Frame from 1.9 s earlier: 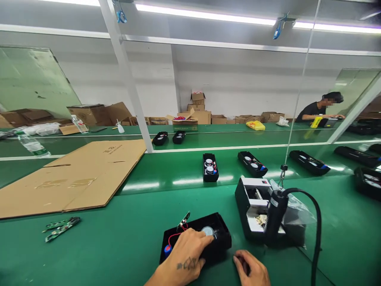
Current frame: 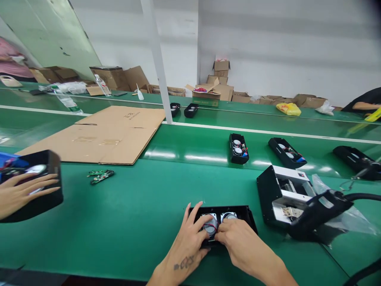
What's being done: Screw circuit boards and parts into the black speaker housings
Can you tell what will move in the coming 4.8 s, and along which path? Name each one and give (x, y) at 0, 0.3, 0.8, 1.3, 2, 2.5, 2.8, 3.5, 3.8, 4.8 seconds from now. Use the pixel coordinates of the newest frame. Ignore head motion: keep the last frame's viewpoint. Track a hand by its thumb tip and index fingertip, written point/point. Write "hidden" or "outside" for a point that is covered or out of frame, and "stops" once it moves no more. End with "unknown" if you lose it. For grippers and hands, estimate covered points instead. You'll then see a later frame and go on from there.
black speaker housing: (221, 225) (222, 227) (224, 214) (222, 213) (223, 214) (222, 213) (221, 221) (227, 223) stops
black corded electric screwdriver: (318, 213) (318, 213) (318, 213) (318, 213) (318, 213) (318, 213) (321, 216) outside (335, 209) hidden
left hand: (203, 245)/(209, 240) (204, 247)/(210, 241) (172, 215)/(175, 209) (214, 225)/(209, 214) (213, 229)/(204, 218) (213, 232)/(208, 225) (208, 243)/(207, 237) (214, 237)/(215, 237) (215, 238)/(214, 238) (222, 244)/(224, 240)
right hand: (226, 240)/(214, 246) (228, 252)/(214, 251) (221, 229)/(211, 222) (218, 225)/(212, 218) (214, 224)/(209, 214) (215, 229)/(208, 220) (299, 216)/(318, 209) (355, 205)/(366, 209) (309, 202)/(315, 204) unknown

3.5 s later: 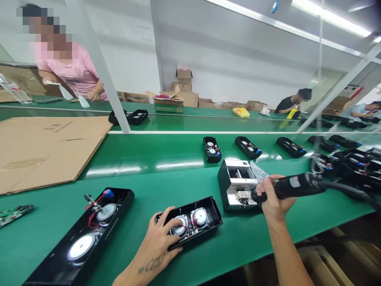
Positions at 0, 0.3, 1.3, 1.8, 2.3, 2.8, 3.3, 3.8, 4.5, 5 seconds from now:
black corded electric screwdriver: (287, 188) (261, 184) hidden hidden (205, 234) (280, 195) (262, 200) (266, 221) (244, 215) (237, 226)
left hand: (177, 242)/(178, 242) (180, 243)/(178, 243) (185, 246)/(187, 241) (185, 244)/(185, 242) (184, 243)/(185, 242) (173, 246)/(173, 241) (198, 238)/(196, 228) (197, 237)/(192, 239) stops
right hand: (264, 177)/(271, 179) (243, 183)/(248, 184) unknown

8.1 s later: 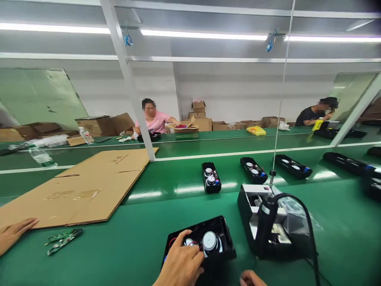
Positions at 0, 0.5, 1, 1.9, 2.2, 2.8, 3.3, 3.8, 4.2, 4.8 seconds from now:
black speaker housing: (199, 246) (207, 258) (205, 261) (203, 260) (203, 261) (205, 259) (201, 252) (201, 251) (202, 250) (207, 245)
left hand: (201, 265)/(196, 265) (205, 274)/(208, 269) outside/(192, 269) outside/(191, 276) outside/(194, 280) outside/(197, 280) (197, 269)/(186, 256) (199, 268)/(187, 260) (199, 268)/(186, 259) (199, 265)/(189, 261)

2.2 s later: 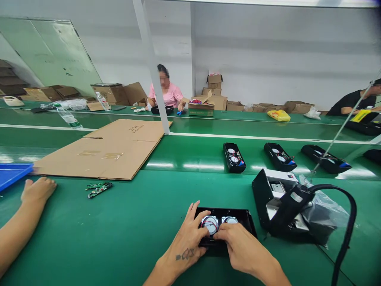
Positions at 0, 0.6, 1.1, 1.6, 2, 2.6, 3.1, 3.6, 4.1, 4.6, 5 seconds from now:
black speaker housing: (223, 228) (223, 226) (222, 219) (222, 219) (222, 218) (223, 216) (220, 223) (222, 228) stops
black corded electric screwdriver: (290, 209) (290, 209) (290, 209) (290, 209) (290, 209) (290, 209) (290, 209) (297, 218) (361, 215) (325, 238) (273, 236)
left hand: (199, 245)/(208, 238) (210, 243)/(211, 239) (213, 231)/(203, 220) (216, 231)/(204, 223) (215, 231)/(203, 222) (215, 229)/(205, 224) (212, 242)/(209, 235) (213, 245)/(208, 238) (214, 250)/(209, 241) (215, 253)/(210, 244) (216, 252)/(212, 244)
right hand: (229, 244)/(213, 245) (223, 249)/(208, 243) (218, 230)/(211, 221) (216, 232)/(213, 223) (216, 229)/(214, 223) (214, 228)/(212, 222) (242, 220)/(237, 209) (279, 206)/(282, 202) (325, 195)/(334, 200) (299, 229)/(296, 220) (241, 231)/(242, 228)

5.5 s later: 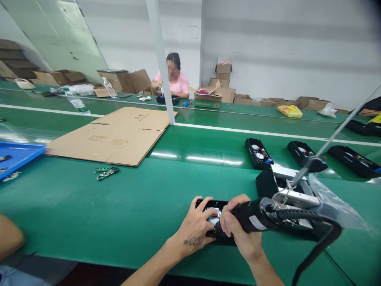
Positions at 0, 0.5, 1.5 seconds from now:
black corded electric screwdriver: (253, 216) (235, 222) (335, 230)
left hand: (218, 238)/(219, 230) (217, 232)/(225, 217) (231, 239)/(230, 231)
right hand: (224, 213)/(231, 211) (208, 223)/(217, 224) (311, 212)/(317, 214)

